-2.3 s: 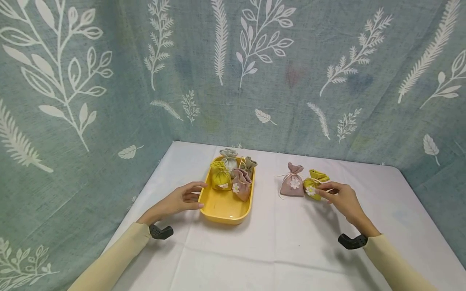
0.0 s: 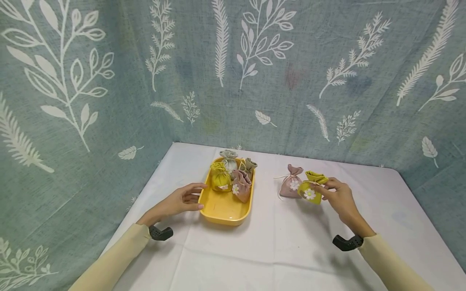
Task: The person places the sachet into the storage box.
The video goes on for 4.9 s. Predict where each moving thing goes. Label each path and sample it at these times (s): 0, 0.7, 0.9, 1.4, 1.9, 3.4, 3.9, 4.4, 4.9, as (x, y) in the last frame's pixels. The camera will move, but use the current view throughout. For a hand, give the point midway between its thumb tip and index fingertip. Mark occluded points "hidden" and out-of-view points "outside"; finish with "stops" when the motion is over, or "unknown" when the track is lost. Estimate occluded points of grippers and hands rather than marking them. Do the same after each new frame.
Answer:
yellow-green sachet with white flower: (311, 190) (294, 191) (290, 191) (275, 191) (260, 193) (220, 200) stops
right hand: (307, 190) (292, 190) (286, 190) (272, 190) (257, 192) (216, 196) (222, 187) (260, 178) (286, 180)

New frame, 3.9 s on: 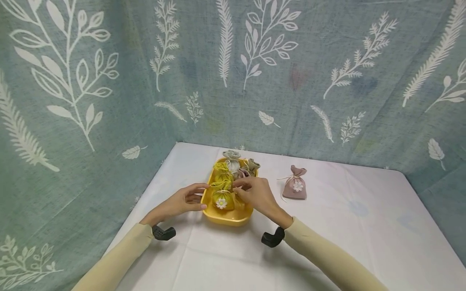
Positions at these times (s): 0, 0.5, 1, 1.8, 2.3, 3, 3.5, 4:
pink sachet with white flower: (295, 185) (295, 185) (295, 185) (300, 188) (299, 190) (299, 192) (295, 196) (285, 198)
right hand: (225, 187) (263, 179) (289, 181) (288, 177) (287, 183) (287, 183) (281, 185) (274, 188)

